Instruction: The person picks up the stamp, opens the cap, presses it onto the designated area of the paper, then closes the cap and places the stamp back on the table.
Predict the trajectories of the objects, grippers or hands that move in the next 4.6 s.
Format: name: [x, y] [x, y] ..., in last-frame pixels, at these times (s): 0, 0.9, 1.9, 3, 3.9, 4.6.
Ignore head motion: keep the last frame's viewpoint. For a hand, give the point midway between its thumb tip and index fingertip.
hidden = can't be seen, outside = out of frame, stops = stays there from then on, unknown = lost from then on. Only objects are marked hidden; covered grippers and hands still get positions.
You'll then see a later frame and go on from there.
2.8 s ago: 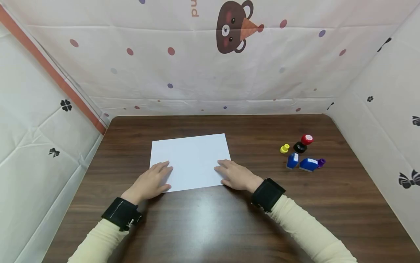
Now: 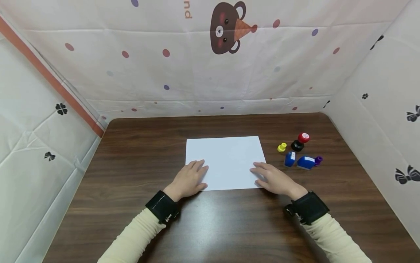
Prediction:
blue rectangular stamp: [290, 159] [290, 159] [288, 161] [280, 159] [250, 152] [225, 156]
clear stamp cap: [288, 167] hidden [287, 168] [278, 164] [245, 156] [219, 158]
left hand: [208, 177] [207, 177] [207, 177] [207, 175] [213, 166] [219, 158]
right hand: [256, 178] [280, 164] [290, 162] [282, 160] [254, 151] [231, 153]

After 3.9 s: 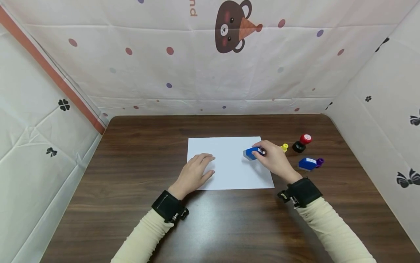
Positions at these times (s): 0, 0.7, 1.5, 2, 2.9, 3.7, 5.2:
blue rectangular stamp: [253, 153] [228, 156] [223, 152] [222, 152] [225, 149] [208, 144] [195, 145]
clear stamp cap: [247, 156] [221, 157] [216, 153] [214, 153] [193, 154] [188, 153] [184, 151]
left hand: [215, 166] [221, 157] [217, 152] [216, 152] [194, 154] [189, 154] [184, 152]
right hand: [256, 151] [233, 152] [227, 149] [226, 149] [228, 146] [206, 142] [193, 144]

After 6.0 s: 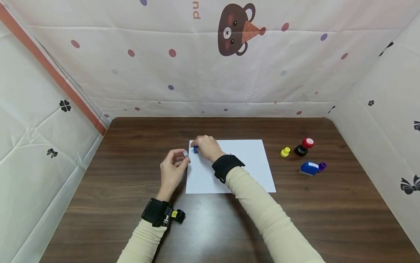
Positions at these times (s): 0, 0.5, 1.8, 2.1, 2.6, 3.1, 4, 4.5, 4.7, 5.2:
blue rectangular stamp: [196, 149] [196, 149] [196, 150] [195, 149] [198, 143] [208, 144] [211, 156] stops
clear stamp cap: [186, 154] [186, 154] [182, 154] [182, 153] [182, 154] [191, 155] [201, 156] [204, 158] stops
left hand: [187, 155] [186, 155] [183, 155] [183, 155] [183, 154] [192, 155] [203, 157] [205, 158] stops
right hand: [194, 147] [194, 147] [194, 148] [194, 147] [197, 141] [210, 140] [213, 153] stops

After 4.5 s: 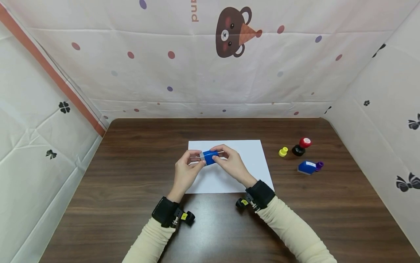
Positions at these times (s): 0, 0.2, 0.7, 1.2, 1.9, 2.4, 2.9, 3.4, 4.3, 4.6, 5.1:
blue rectangular stamp: [211, 157] [210, 157] [209, 158] [208, 163] [205, 163] [186, 153] [170, 146] [165, 142] stops
clear stamp cap: [203, 158] [203, 158] [202, 160] [203, 167] [204, 169] [188, 158] [172, 151] [168, 147] stops
left hand: [204, 157] [204, 158] [204, 159] [206, 161] [204, 161] [184, 154] [166, 147] [162, 143] [158, 141] [159, 141] [168, 149]
right hand: [212, 155] [212, 155] [211, 155] [208, 161] [206, 161] [213, 161] [220, 164] [226, 165] [246, 163] [263, 162] [292, 160]

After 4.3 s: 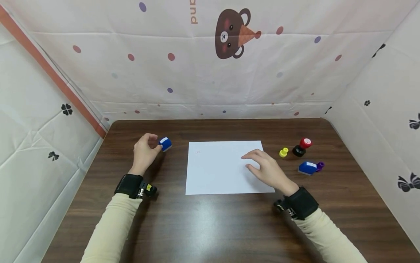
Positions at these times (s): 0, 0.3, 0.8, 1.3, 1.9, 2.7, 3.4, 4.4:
blue rectangular stamp: [308, 168] [308, 168] [308, 168] [308, 168] [304, 168] [296, 164] [269, 154] [234, 154]
clear stamp cap: [305, 173] [305, 173] [305, 173] [305, 173] [301, 173] [293, 167] [263, 156] [226, 155]
left hand: [158, 142] [159, 142] [169, 150] [176, 155] [181, 158] [185, 160] [196, 161] [213, 158]
right hand: [246, 164] [264, 163] [292, 161] [305, 163] [308, 166] [301, 163] [273, 152] [238, 152]

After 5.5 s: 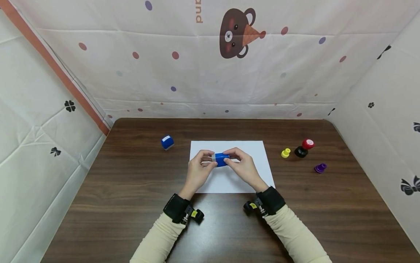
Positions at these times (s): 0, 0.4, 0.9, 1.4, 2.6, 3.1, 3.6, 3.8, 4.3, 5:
blue rectangular stamp: [222, 159] [231, 154] [228, 153] [222, 148] [211, 147] stops
clear stamp cap: [214, 160] [202, 157] stops
left hand: [216, 159] [205, 156] [201, 158] stops
right hand: [226, 157] [236, 152] [232, 151] [224, 146] [210, 146] stops

